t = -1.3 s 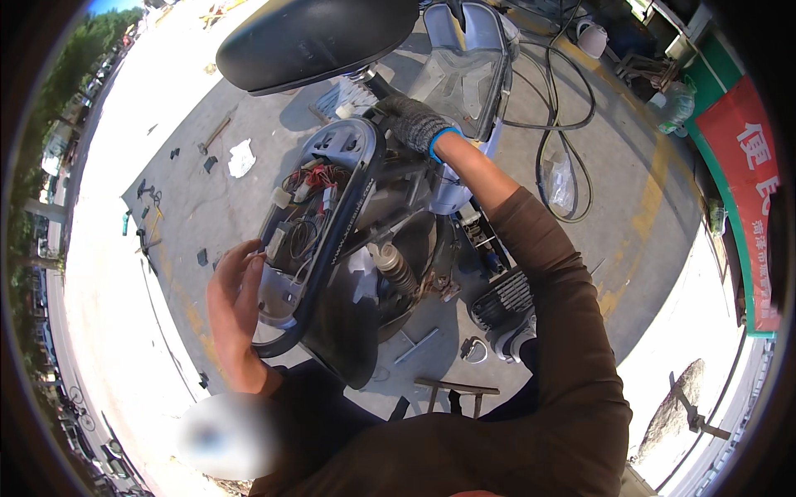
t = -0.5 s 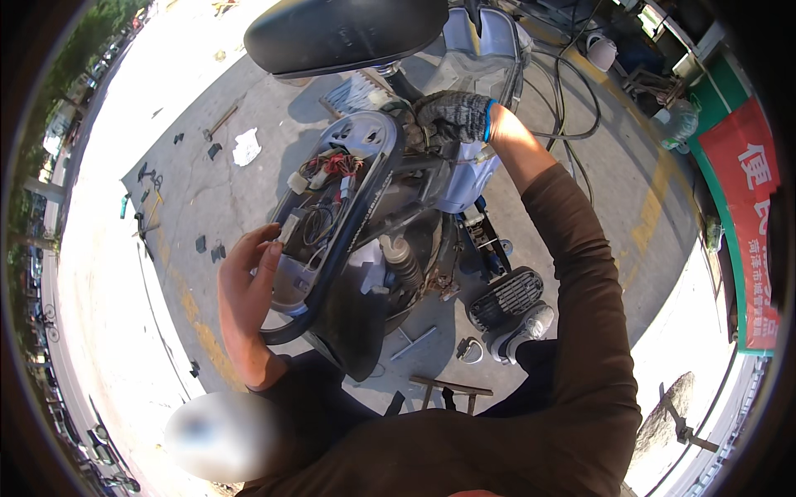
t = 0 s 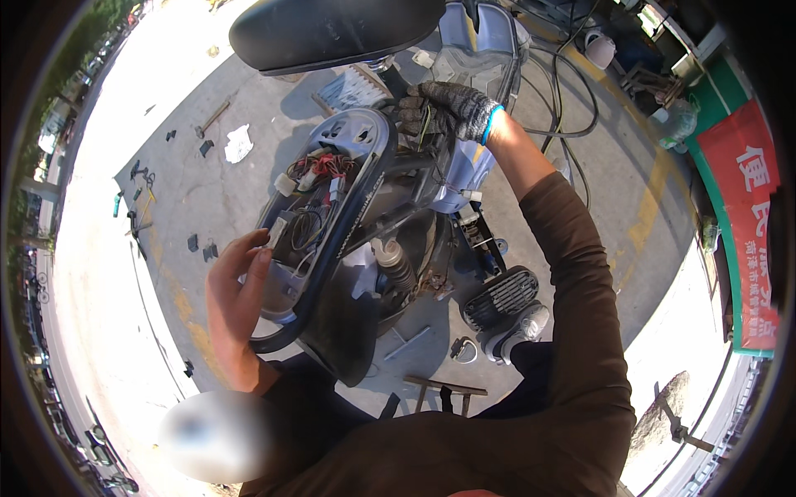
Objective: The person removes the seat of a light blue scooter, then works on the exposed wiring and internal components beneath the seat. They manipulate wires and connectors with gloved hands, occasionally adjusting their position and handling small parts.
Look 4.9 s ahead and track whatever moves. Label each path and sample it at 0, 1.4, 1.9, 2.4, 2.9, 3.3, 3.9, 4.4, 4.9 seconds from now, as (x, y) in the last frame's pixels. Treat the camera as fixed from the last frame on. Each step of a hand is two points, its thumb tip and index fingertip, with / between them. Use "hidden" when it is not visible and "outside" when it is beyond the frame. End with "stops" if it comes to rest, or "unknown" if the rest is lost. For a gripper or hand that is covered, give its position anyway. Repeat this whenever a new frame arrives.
cable with white plug and coloured wires: (423, 58) (559, 119) (548, 192) (528, 216) (521, 240) (525, 237) (406, 115) hidden hidden
left hand: (264, 253)/(263, 235) (376, 286)/(374, 256) (456, 189)/(459, 186) (453, 184)/(456, 183) (448, 189)/(453, 186) (451, 193)/(456, 186) (371, 297)/(387, 271) (331, 169)/(334, 153) (328, 167)/(320, 174)
right hand: (426, 87)/(409, 94) (537, 127)/(522, 122) (516, 196)/(502, 185) (490, 215)/(488, 200) (491, 216)/(484, 201) (488, 213)/(487, 196) (420, 119)/(425, 113) (383, 131)/(373, 129) (380, 135)/(374, 132)

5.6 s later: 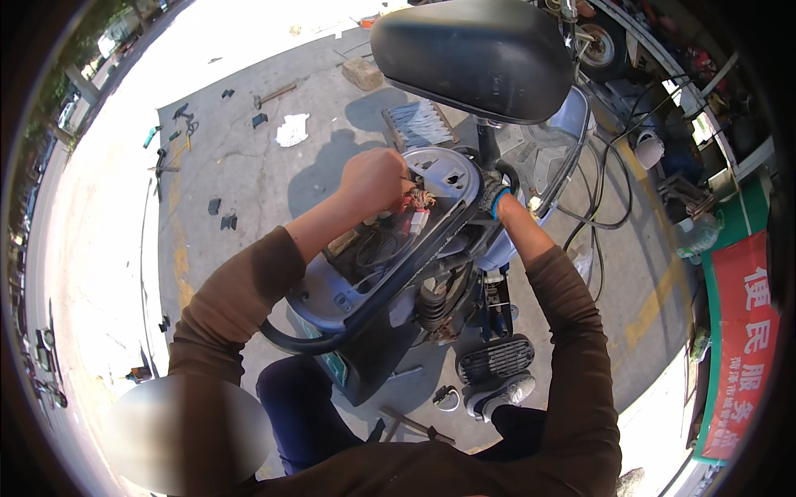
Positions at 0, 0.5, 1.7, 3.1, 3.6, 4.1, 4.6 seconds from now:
cable with white plug and coloured wires: hidden hidden hidden (517, 193) (484, 189) (449, 184) (412, 181)
left hand: (407, 189)/(401, 182) (413, 186)/(401, 189) (400, 184)/(402, 174) (397, 174)/(405, 158) (402, 177)/(400, 176) (398, 183)/(402, 178) (405, 184)/(400, 184)
right hand: (451, 191)/(452, 170) (441, 187)/(441, 166) (432, 185)/(429, 167) (510, 200)/(517, 185) (454, 182)/(442, 174) (445, 185)/(433, 171) (447, 184)/(436, 170)

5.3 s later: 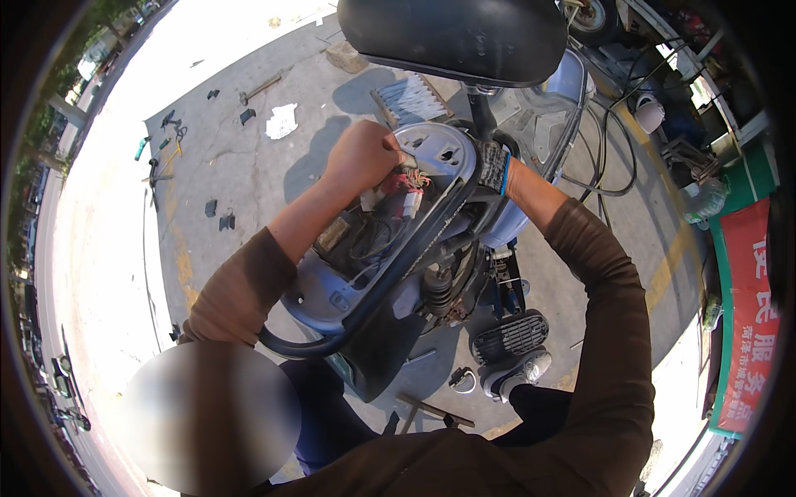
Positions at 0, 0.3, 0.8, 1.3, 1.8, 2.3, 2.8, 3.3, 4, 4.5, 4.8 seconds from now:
cable with white plug and coloured wires: (408, 160) (410, 160) (398, 153) (395, 146) (389, 137) (363, 132) (338, 120) (380, 137) (346, 121) (344, 155) (358, 149)
left hand: (398, 156)/(393, 157) (402, 155)/(391, 153) (388, 146)/(381, 143) (382, 141)/(381, 144) (384, 130)/(380, 132) (356, 123)/(368, 120) (328, 111)/(338, 108) (379, 132)/(374, 139) (351, 115)/(353, 113) (346, 146)/(350, 140) (355, 129)/(356, 143)
right hand: (444, 157)/(431, 142) (451, 160)/(438, 147) (496, 154)/(489, 140) (523, 355)/(516, 340) (512, 369)/(508, 360) (509, 378)/(508, 370) (500, 372)/(501, 364) (488, 370)/(486, 357) (485, 374)/(485, 363) (490, 365)/(490, 358) (458, 386)/(456, 377)

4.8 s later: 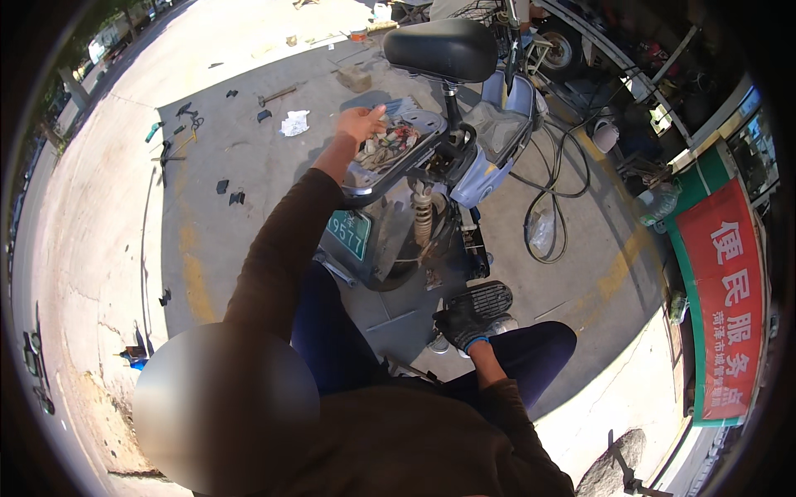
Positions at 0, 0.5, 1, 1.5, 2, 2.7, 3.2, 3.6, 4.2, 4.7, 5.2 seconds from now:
cable with white plug and coloured wires: (381, 119) (400, 114) (408, 119) (392, 128) (378, 137) (384, 134) (381, 134) (369, 133) (378, 121) (391, 115) (395, 116)
left hand: (382, 105)/(379, 118) (399, 114)/(400, 112) (403, 121)/(404, 115) (385, 98)/(391, 99) (383, 122)/(383, 117) (379, 132)/(384, 124) (376, 128)/(380, 125) (368, 121)/(382, 121) (375, 109)/(384, 112) (385, 103)/(390, 106) (390, 105)/(400, 108)
right hand: (438, 323)/(436, 319) (444, 309)/(441, 300) (407, 129)/(409, 108) (403, 119)/(415, 106) (412, 126)/(416, 120) (418, 135)/(421, 123) (434, 126)/(433, 119) (391, 139)/(400, 127) (401, 132)/(405, 124) stops

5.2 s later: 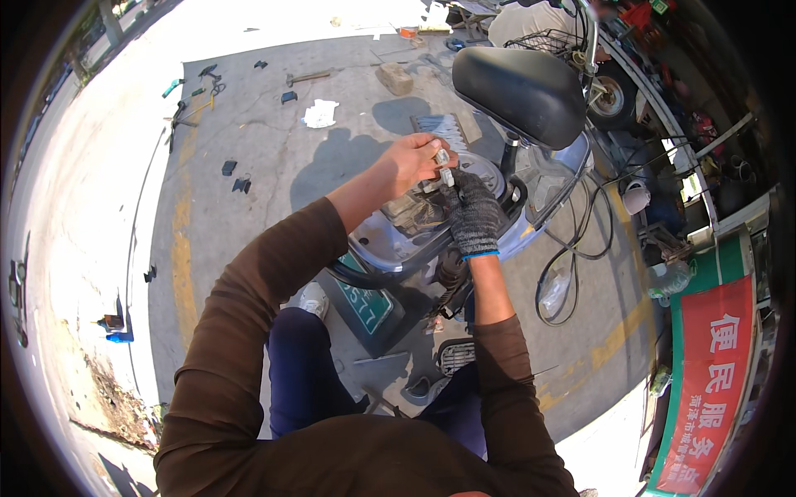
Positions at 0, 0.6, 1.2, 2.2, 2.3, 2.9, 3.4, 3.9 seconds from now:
cable with white plug and coloured wires: (442, 157) (437, 161) (440, 162) (421, 147) (418, 148) (439, 157) stops
left hand: (439, 142)/(449, 148) (440, 147)/(446, 152) (442, 149)/(449, 155) (414, 134)/(425, 138) (414, 133)/(425, 138) (439, 140)/(448, 152) (442, 144)/(448, 151) (443, 148)/(447, 155)
right hand: (446, 187)/(453, 174) (442, 185)/(447, 176) (444, 188)/(447, 177) (448, 180)/(451, 172) (447, 180)/(450, 172) (443, 181)/(449, 173) (444, 181)/(445, 176) (444, 171)/(445, 176)

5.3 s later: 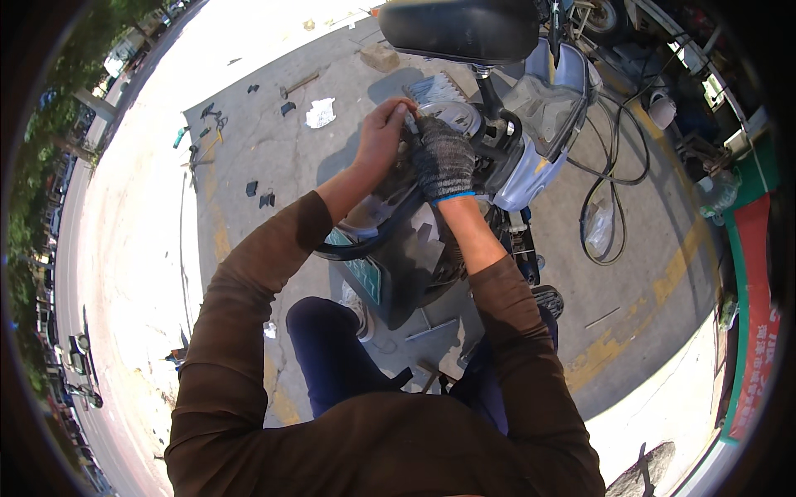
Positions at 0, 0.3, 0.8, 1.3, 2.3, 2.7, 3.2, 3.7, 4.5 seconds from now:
left hand: (403, 107)/(415, 110) (397, 102)/(407, 107) (404, 104)/(413, 114) (406, 106)/(421, 116) (405, 118)/(419, 113) (389, 109)/(405, 109) (403, 102)/(417, 115) (403, 105)/(419, 120) (425, 99)/(423, 122)
right hand: (419, 133)/(420, 123) (415, 132)/(413, 116) (408, 130)/(415, 129) (412, 130)/(421, 128) (412, 138)/(420, 126) (413, 133)/(415, 121) (405, 127)/(407, 117) (413, 137)/(416, 127) (431, 127)/(437, 114)

